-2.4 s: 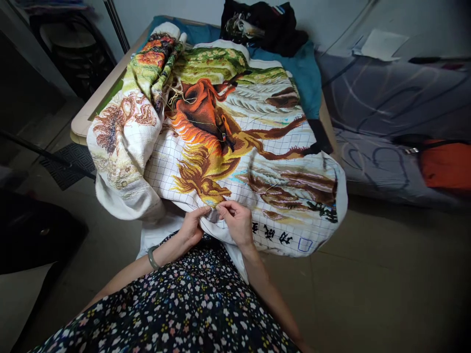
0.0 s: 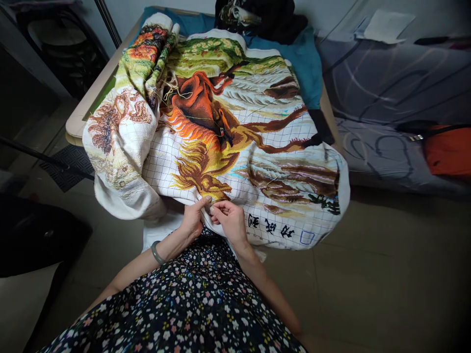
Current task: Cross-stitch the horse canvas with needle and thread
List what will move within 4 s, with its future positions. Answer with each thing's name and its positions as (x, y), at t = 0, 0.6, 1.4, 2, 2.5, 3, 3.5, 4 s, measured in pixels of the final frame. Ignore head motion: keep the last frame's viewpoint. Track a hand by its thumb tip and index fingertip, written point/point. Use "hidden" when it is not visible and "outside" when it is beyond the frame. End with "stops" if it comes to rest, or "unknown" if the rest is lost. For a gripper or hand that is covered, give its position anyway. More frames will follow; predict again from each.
needle with thread: (211, 205) (211, 205) (214, 196) (224, 200) (214, 202) (212, 204) stops
right hand: (209, 205)/(212, 208) (210, 205)/(210, 208) (217, 192)/(216, 196) (226, 199)/(225, 202) (218, 206)/(212, 203) (213, 206)/(211, 208) (210, 206)/(211, 208) (210, 203)/(211, 207)

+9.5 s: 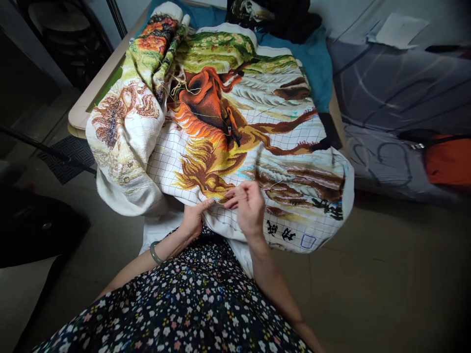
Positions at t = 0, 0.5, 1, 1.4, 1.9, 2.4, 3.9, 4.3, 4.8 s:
needle with thread: (242, 186) (231, 197) (217, 202) (217, 202) (214, 204) (214, 203) (214, 203) (214, 203) (217, 195)
right hand: (237, 184)/(236, 190) (238, 195)/(237, 203) (220, 206)/(215, 205) (219, 205)/(214, 205) (214, 206)/(215, 209) (215, 205)/(213, 208) (213, 205)/(212, 207) (214, 205)/(212, 207) (218, 196)/(216, 199)

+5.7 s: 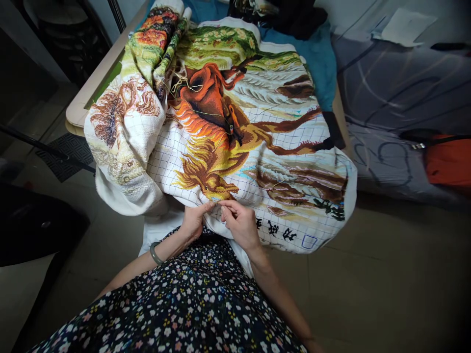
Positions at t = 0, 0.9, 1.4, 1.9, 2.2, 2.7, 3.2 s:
left hand: (217, 201)/(203, 181) (216, 201)/(203, 181) (217, 202)/(210, 185) (217, 203)/(210, 186) (218, 204)/(210, 187) (217, 205)/(211, 189) (217, 204)/(208, 184)

